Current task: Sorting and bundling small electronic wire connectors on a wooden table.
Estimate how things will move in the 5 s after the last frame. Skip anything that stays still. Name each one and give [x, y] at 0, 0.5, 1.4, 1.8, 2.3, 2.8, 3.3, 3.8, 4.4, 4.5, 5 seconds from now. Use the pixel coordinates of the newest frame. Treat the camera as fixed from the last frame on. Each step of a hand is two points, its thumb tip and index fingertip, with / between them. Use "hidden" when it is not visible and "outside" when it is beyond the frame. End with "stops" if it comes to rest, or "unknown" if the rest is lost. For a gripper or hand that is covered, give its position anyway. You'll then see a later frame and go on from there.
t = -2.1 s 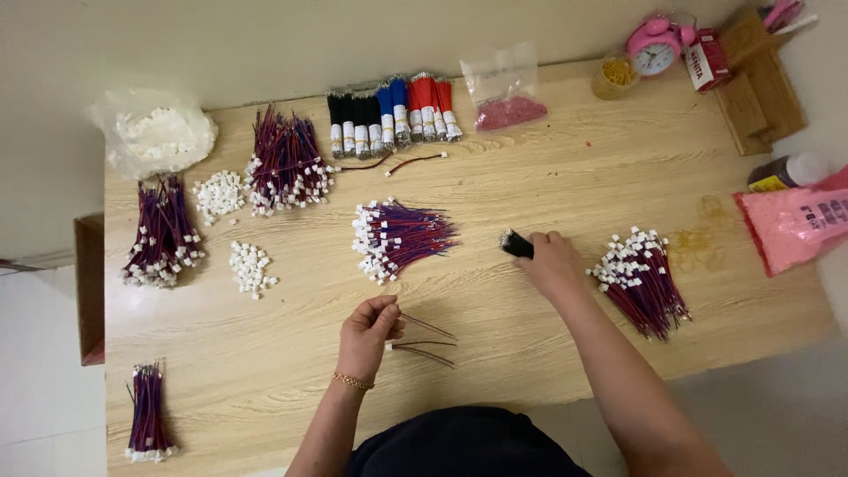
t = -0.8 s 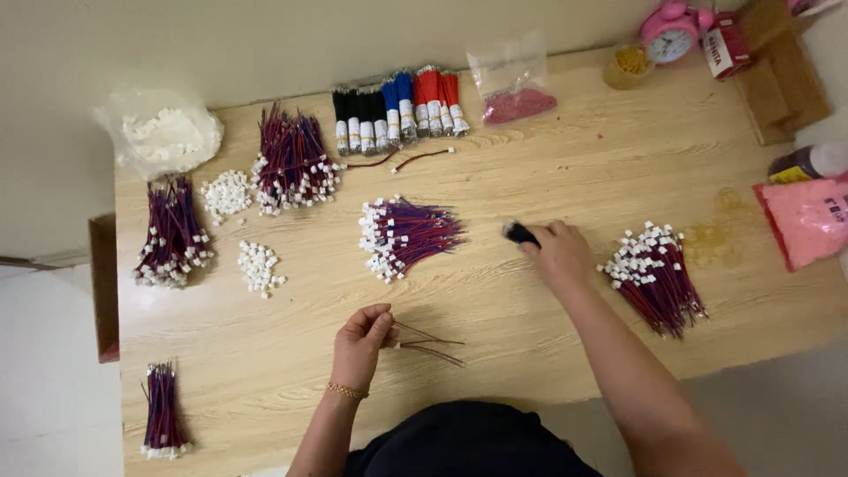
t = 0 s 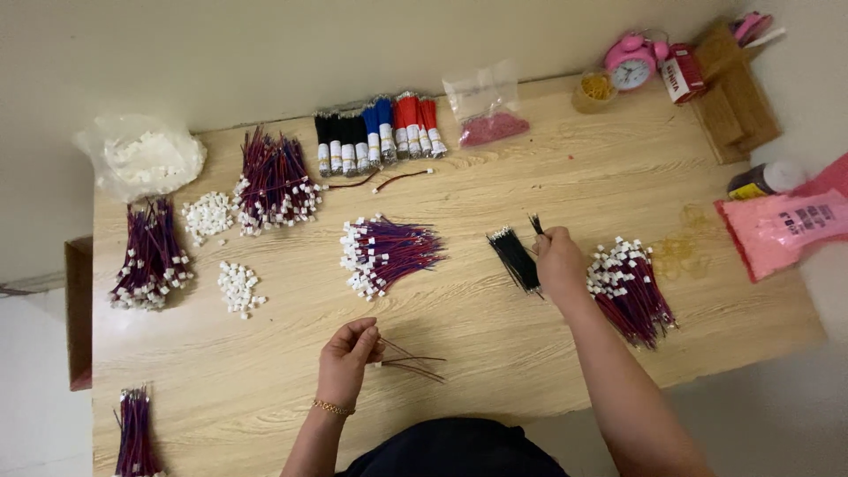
small bunch of black wires: [538, 228] [557, 229] [425, 302] [419, 303] [435, 305] [433, 298] [443, 298] [432, 307] [434, 307] [433, 307] [417, 308]
wire lead with white connector: [403, 352] [405, 352] [389, 262] [419, 337] [422, 318] [424, 319] [418, 307] [414, 309] [413, 313] [413, 313] [402, 313]
left hand: [374, 332]/[375, 324] [375, 332]/[377, 324] [376, 250]/[378, 239] [397, 302]/[395, 288] [401, 305]/[407, 300] [406, 302]/[410, 296] [394, 300]/[398, 289] [402, 306]/[403, 296] [396, 310]/[402, 300] stops
right hand: [544, 237]/[544, 238] [557, 237]/[552, 240] [432, 311]/[420, 314] [419, 303]/[413, 310] [417, 315]/[413, 310] [415, 305]/[417, 305] [426, 308]/[427, 306] [414, 314]/[416, 306] [417, 322]/[424, 317] [416, 322]/[423, 318] [402, 314]/[404, 316]

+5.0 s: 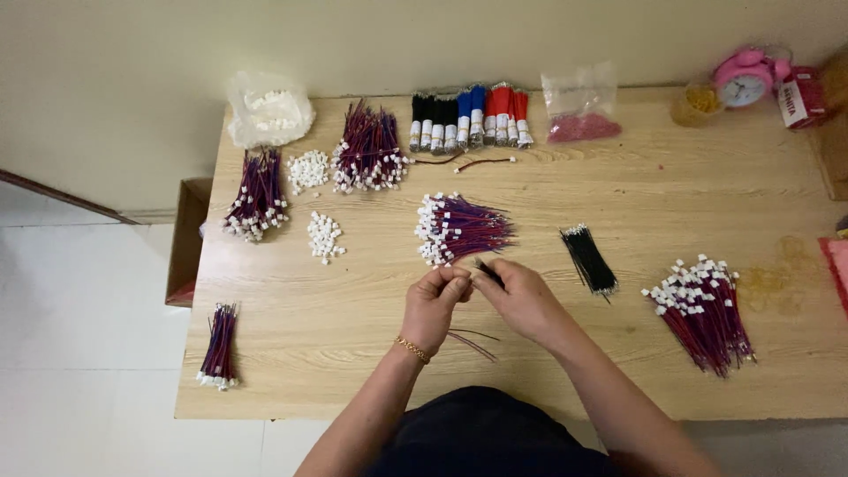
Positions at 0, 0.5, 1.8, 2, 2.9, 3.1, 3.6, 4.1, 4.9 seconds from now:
small bunch of black wires: [489, 273] [546, 246] [519, 264] [523, 273] [531, 278] [504, 271] [501, 268] [502, 263] [523, 257]
wire lead with white connector: [470, 280] [475, 318] stops
wire lead with white connector: hidden hidden [491, 259] [494, 264] [493, 272] [484, 274] [480, 273] [480, 273] [466, 306]
left hand: [465, 280]/[467, 274] [442, 263]/[444, 257] [486, 260]/[489, 254] [482, 265]/[487, 262] [480, 277]/[478, 261] [479, 281]/[475, 264] [472, 280]/[471, 259] [471, 280]/[468, 258] [444, 306]/[442, 292]
right hand: [475, 275]/[474, 278] [536, 245]/[531, 252] [499, 264]/[494, 257] [504, 277]/[499, 268] [506, 280]/[511, 275] [494, 275]/[495, 270] [491, 272]/[493, 265] [492, 275]/[496, 264] [516, 258]/[509, 263]

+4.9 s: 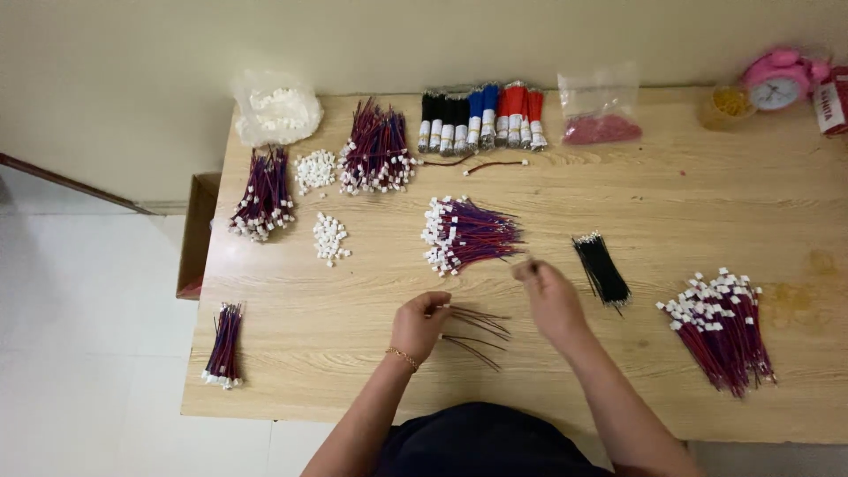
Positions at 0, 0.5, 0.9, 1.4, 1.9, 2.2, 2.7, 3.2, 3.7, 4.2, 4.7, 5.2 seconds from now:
small bunch of black wires: [533, 266] [525, 264] [534, 258] [524, 275] [528, 279] [524, 283] [519, 280] [512, 273] [510, 273] [504, 274] [488, 274] [482, 273]
wire lead with white connector: hidden hidden [462, 225] [495, 269] [499, 279] [497, 280] [497, 280] [491, 273] [491, 272] [486, 273] [475, 283] [474, 300]
left hand: [450, 312]/[448, 298] [452, 242]/[455, 236] [454, 231]/[456, 224] [486, 271]/[491, 262] [482, 276]/[492, 271] [479, 273]/[492, 269] [481, 276]/[491, 269] [476, 273]/[485, 267] [475, 273]/[484, 267] [473, 275]/[481, 270] [468, 282]/[475, 279] [461, 293]/[463, 292]
right hand: [526, 267]/[519, 272] [508, 260]/[506, 263] [511, 259]/[513, 258] [503, 277]/[504, 265] [510, 281]/[512, 278] [502, 288]/[509, 278] [501, 285]/[505, 280] [493, 276]/[500, 279] [494, 278]/[501, 278] [489, 279]/[497, 281] [474, 278]/[484, 279] [477, 285]/[481, 293]

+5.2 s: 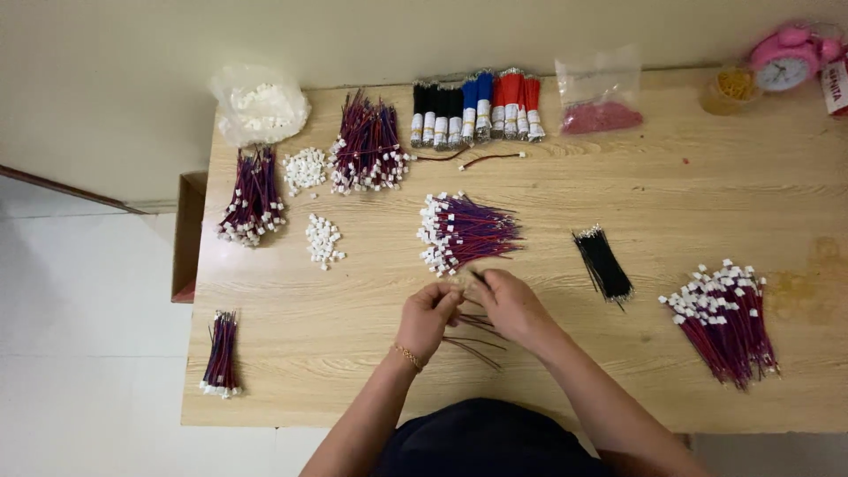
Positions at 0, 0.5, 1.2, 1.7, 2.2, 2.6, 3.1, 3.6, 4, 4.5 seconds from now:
small bunch of black wires: [478, 277] [520, 250] [513, 261] [518, 272] [501, 290] [510, 293] [510, 291] [504, 293] [497, 292] [481, 294]
wire lead with white connector: hidden hidden [432, 241] [444, 244] [477, 289] [482, 290] [483, 293] [481, 291] [478, 286] [467, 296]
left hand: [457, 295]/[460, 294] [435, 245]/[436, 229] [426, 248]/[425, 237] [423, 248]/[426, 237] [475, 298]/[475, 279] [470, 289]/[472, 282] [467, 285]/[476, 279] [464, 285]/[474, 278] [464, 283]/[473, 280] [464, 290]/[468, 292]
right hand: [474, 289]/[477, 297] [511, 253]/[511, 259] [498, 264]/[494, 264] [502, 276]/[496, 266] [484, 292]/[485, 284] [492, 299]/[486, 294] [491, 293]/[497, 287] [484, 298]/[492, 288] [481, 294]/[491, 287] [465, 302]/[479, 301]

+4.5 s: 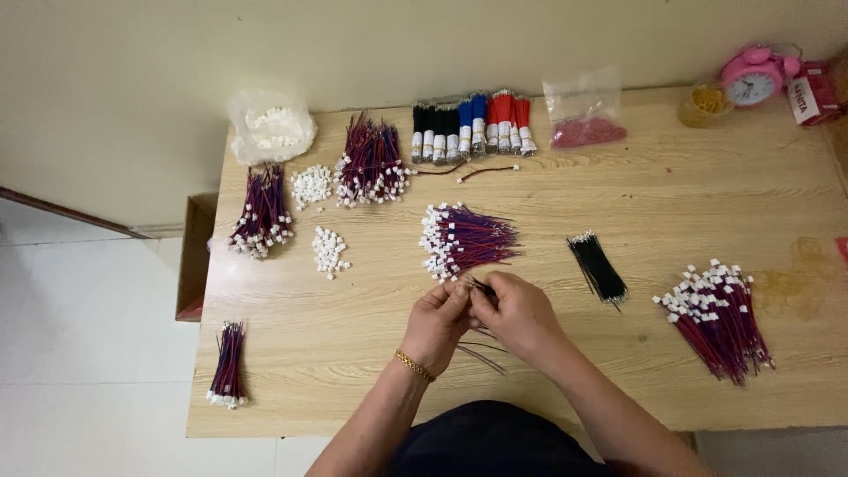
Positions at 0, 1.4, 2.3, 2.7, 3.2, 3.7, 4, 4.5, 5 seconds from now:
small bunch of black wires: [482, 288] [509, 262] [517, 270] [511, 274] stops
wire lead with white connector: [469, 293] [481, 312] [481, 312] [481, 312] hidden hidden hidden hidden hidden
wire lead with white connector: hidden [462, 247] [489, 273] [485, 276] [480, 277] [482, 278] [483, 280] stops
left hand: [466, 288]/[470, 290] [450, 247]/[459, 240] [480, 272]/[480, 263] [478, 278]/[479, 267] [469, 282]/[472, 266] [471, 283]/[469, 260] [472, 283]/[470, 260] stops
right hand: [467, 295]/[480, 295] [497, 264]/[493, 266] [493, 278]/[493, 272] [488, 279]/[489, 274] [491, 281]/[493, 273] stops

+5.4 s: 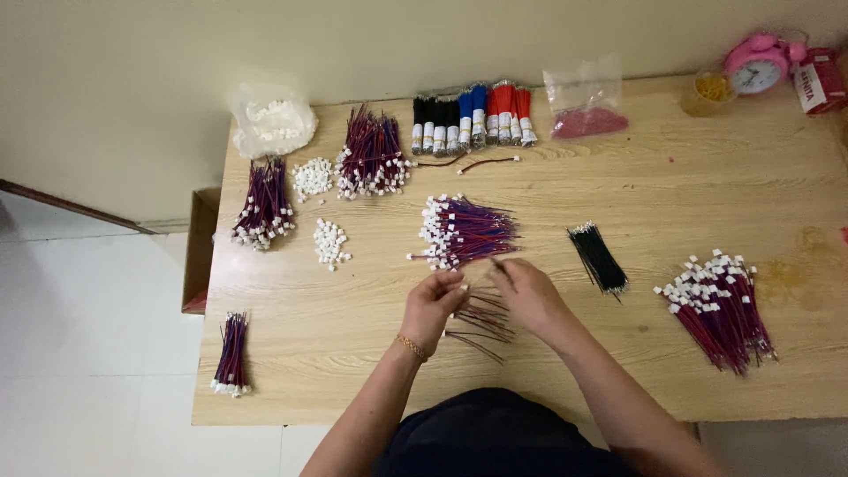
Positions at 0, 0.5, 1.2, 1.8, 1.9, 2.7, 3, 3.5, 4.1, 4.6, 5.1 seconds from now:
small bunch of black wires: [498, 266] [549, 243] [502, 292] [517, 282] [495, 286] [513, 254] [502, 264] [502, 273] [505, 270] [509, 268] [505, 274]
wire lead with white connector: [485, 293] [517, 296] [495, 301] [508, 286] [485, 291] [476, 315] [476, 315] hidden hidden hidden hidden
wire lead with white connector: [424, 257] [419, 255] [450, 269] [472, 278] [472, 270] [472, 297] [472, 285] [478, 296] [476, 288] [477, 275] [476, 278]
left hand: [465, 292]/[463, 277] [415, 271]/[410, 254] [432, 287]/[435, 282] [450, 300]/[453, 293] [459, 295]/[462, 285] [450, 300]/[450, 292] [453, 273]/[459, 261] [464, 273]/[468, 268] stops
right hand: [490, 271]/[493, 277] [536, 246]/[533, 245] [494, 307]/[500, 295] [511, 297]/[518, 289] [489, 301]/[495, 293] [486, 257]/[489, 256] [482, 266]/[479, 261] [480, 276]/[477, 272] [487, 275]/[489, 274] [488, 275]/[493, 265] [485, 277]/[493, 272]

